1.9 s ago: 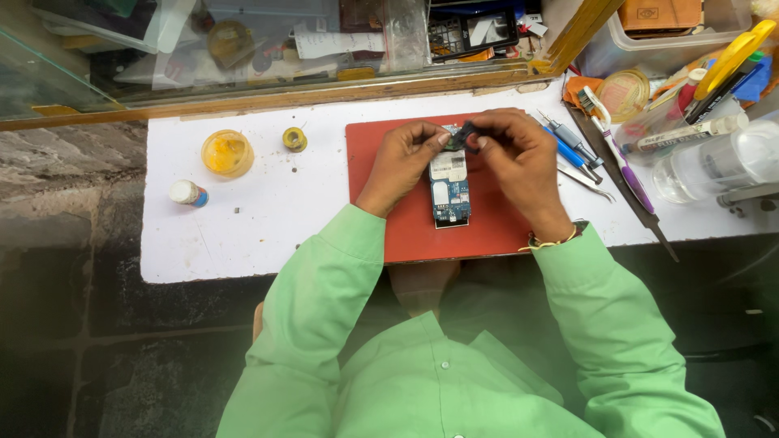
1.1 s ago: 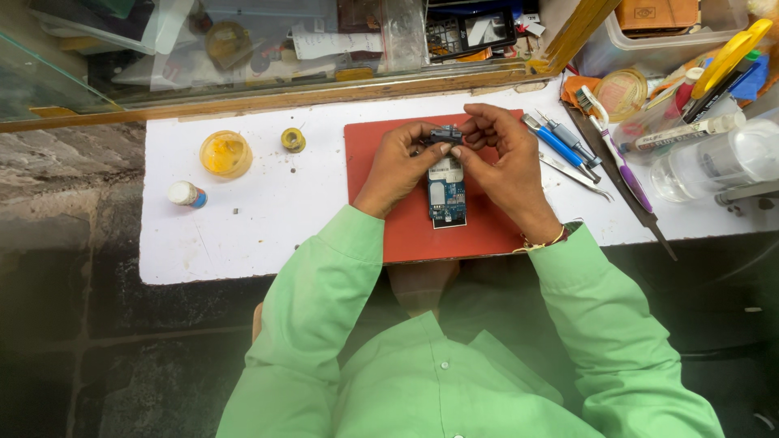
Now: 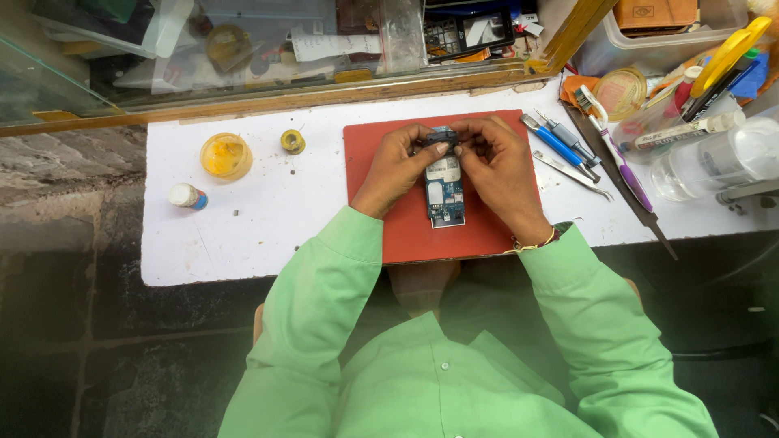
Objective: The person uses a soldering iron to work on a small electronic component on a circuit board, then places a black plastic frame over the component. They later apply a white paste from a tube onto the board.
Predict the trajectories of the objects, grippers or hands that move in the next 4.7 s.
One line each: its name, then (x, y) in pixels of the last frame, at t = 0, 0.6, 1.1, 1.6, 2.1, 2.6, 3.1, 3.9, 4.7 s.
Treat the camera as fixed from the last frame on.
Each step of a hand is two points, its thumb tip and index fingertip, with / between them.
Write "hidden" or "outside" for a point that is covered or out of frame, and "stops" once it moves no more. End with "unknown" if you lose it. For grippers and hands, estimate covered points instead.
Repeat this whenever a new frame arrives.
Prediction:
left hand: (443, 147)/(442, 143) (439, 140)/(444, 141) (440, 144)/(440, 148) (437, 136)/(440, 141) (434, 135)/(443, 140) (444, 146)/(446, 138) (447, 146)/(446, 143) (447, 145)/(445, 143) (437, 132)/(444, 135)
right hand: (457, 151)/(453, 132) (458, 145)/(453, 119) (457, 148)/(449, 125) (456, 149)/(456, 127) (456, 158)/(455, 128) (457, 149)/(461, 117) (463, 146)/(460, 112) (456, 148)/(463, 121) (460, 147)/(459, 129)

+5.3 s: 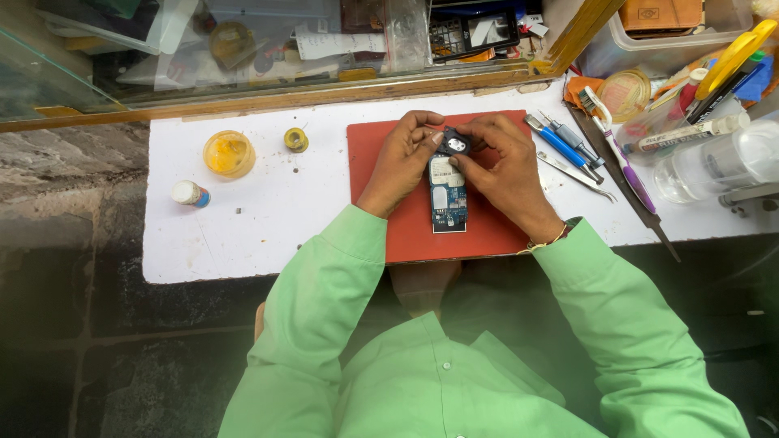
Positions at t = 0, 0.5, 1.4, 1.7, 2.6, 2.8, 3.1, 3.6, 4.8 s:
left hand: (439, 137)/(444, 123) (433, 131)/(450, 124) (444, 140)/(441, 120) (446, 143)/(445, 127) (444, 143)/(447, 138) (447, 146)/(448, 139) (446, 146)/(447, 139) (440, 140)/(442, 143) (433, 136)/(432, 124)
right hand: (455, 160)/(460, 130) (458, 159)/(455, 127) (457, 152)/(461, 115) (463, 152)/(469, 112) (461, 152)/(458, 144) (461, 152)/(457, 149) (461, 152)/(461, 149) (460, 151)/(460, 134) (461, 150)/(456, 125)

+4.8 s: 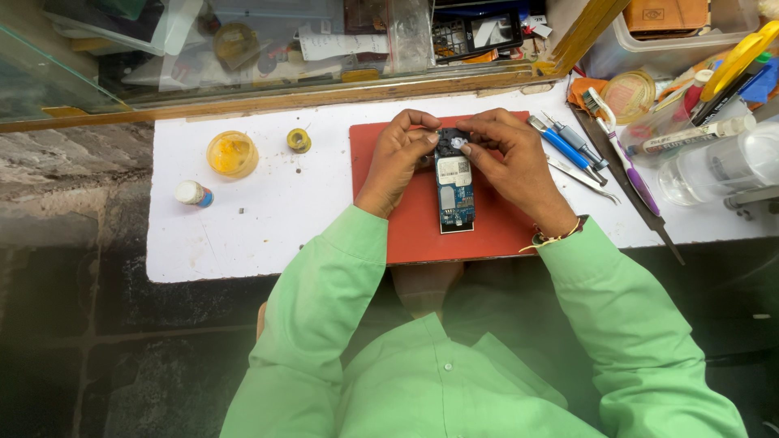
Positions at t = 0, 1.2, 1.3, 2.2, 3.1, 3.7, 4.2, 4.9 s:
left hand: (434, 136)/(433, 124) (433, 135)/(438, 132) (439, 141)/(439, 129) (463, 145)/(464, 131) (456, 151)/(453, 141) (452, 152)/(446, 147) (450, 160)/(445, 134) (440, 143)/(440, 130)
right hand: (463, 150)/(457, 125) (470, 146)/(470, 124) (469, 147)/(469, 124) (476, 149)/(483, 137) (480, 147)/(475, 144) (473, 145)/(466, 144) (478, 137)/(469, 139) (484, 133)/(476, 136)

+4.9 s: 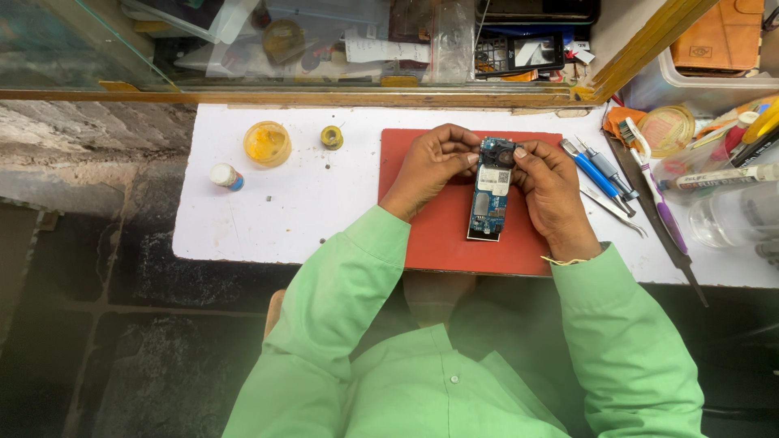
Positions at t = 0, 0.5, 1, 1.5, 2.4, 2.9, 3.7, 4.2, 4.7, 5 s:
right hand: (520, 152)/(512, 153) (513, 156)/(508, 157) (505, 157)/(505, 155) (502, 156)/(503, 154) (502, 166)/(506, 141) (505, 157)/(507, 139) (506, 158)/(507, 143) (505, 161)/(513, 146) (503, 171)/(504, 169) (499, 170)/(499, 162)

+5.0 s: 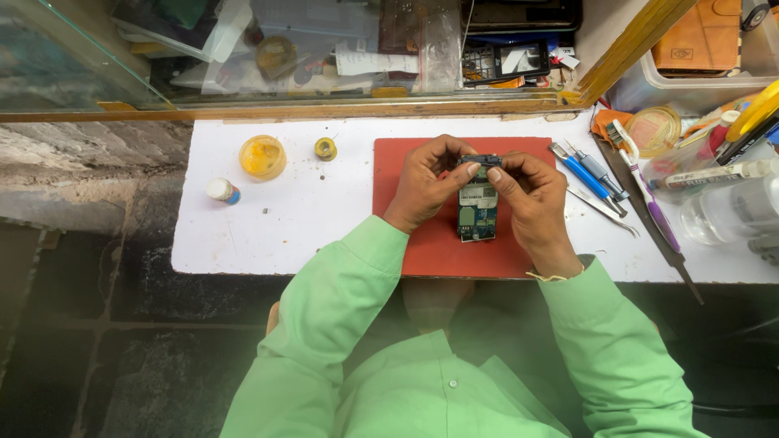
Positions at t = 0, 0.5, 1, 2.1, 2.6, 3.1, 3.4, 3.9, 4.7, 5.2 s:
blue phone circuit board: (478, 201) (484, 175) (476, 187) (475, 184) (467, 199) (474, 200) (487, 198) stops
black plastic speaker frame: (483, 164) (488, 171) (482, 167) (474, 144) (463, 160) (473, 164) (486, 169) stops
orange leather wallet case: (697, 36) (697, 36) (697, 36) (697, 36) (697, 36) (697, 36) (697, 36) (697, 36) (667, 17) (718, 52)
left hand: (475, 168)/(473, 160) (476, 178)/(479, 165) (471, 171)/(479, 159) (446, 145)/(456, 139) (441, 145)/(442, 147) (446, 159)/(444, 151) (442, 158)/(440, 153) (539, 222)/(539, 208) (591, 151)/(607, 130) (588, 155)/(601, 139)
right hand: (492, 175)/(491, 167) (492, 186)/(499, 167) (499, 169)/(501, 163) (482, 154)/(471, 149) (454, 175)/(462, 150) (461, 182)/(476, 154) (560, 221)/(564, 201) outside (625, 115)/(601, 105) (716, 94)/(719, 56)

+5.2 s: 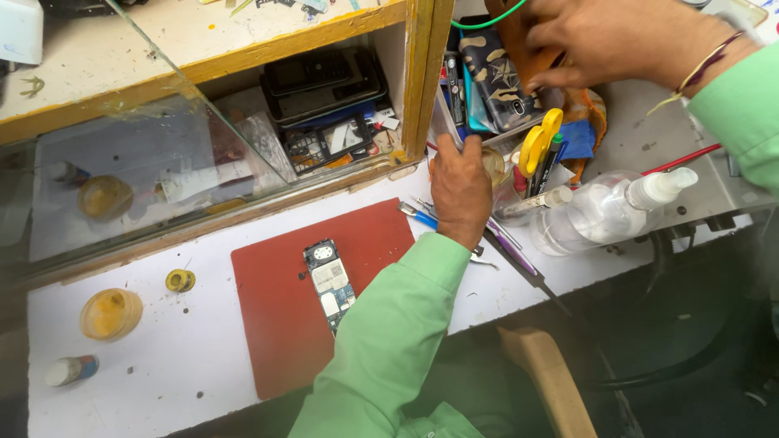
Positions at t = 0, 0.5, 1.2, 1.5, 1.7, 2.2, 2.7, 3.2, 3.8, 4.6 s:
orange leather wallet case: (536, 49) (545, 18) (546, 14) (547, 12) (547, 10) (527, 27) (527, 27) hidden hidden hidden
stack of camouflage and teal phone cases: (494, 83) (495, 112) (531, 87) (552, 63) (544, 61) (523, 59) stops
clear cup with yellow scissors and pens: (529, 180) (529, 180) (529, 180) (529, 180) (529, 180) (529, 180) (531, 176) (494, 143) (515, 170) (516, 162)
clear spray bottle: (596, 213) (596, 213) (596, 213) (596, 213) (596, 213) (596, 213) (596, 213) (676, 214) (570, 186) (562, 172)
left hand: (473, 162)/(478, 145) (471, 166)/(475, 149) (477, 170)/(482, 152) (478, 170)/(481, 152) (474, 167)/(478, 151) (465, 152)/(464, 128) (509, 180)/(486, 151) (506, 159)/(479, 115) (510, 183)/(485, 137) (512, 177)/(493, 124)
right hand: (551, 83)/(540, 50) (496, 101)/(463, 100) (556, 80)/(516, 70) (570, 70)/(557, 62) (568, 73)/(538, 57) (596, 118)/(592, 102) (611, 219)/(674, 178) (606, 218)/(680, 182) (531, 211)/(581, 168) (563, 180)/(569, 168)

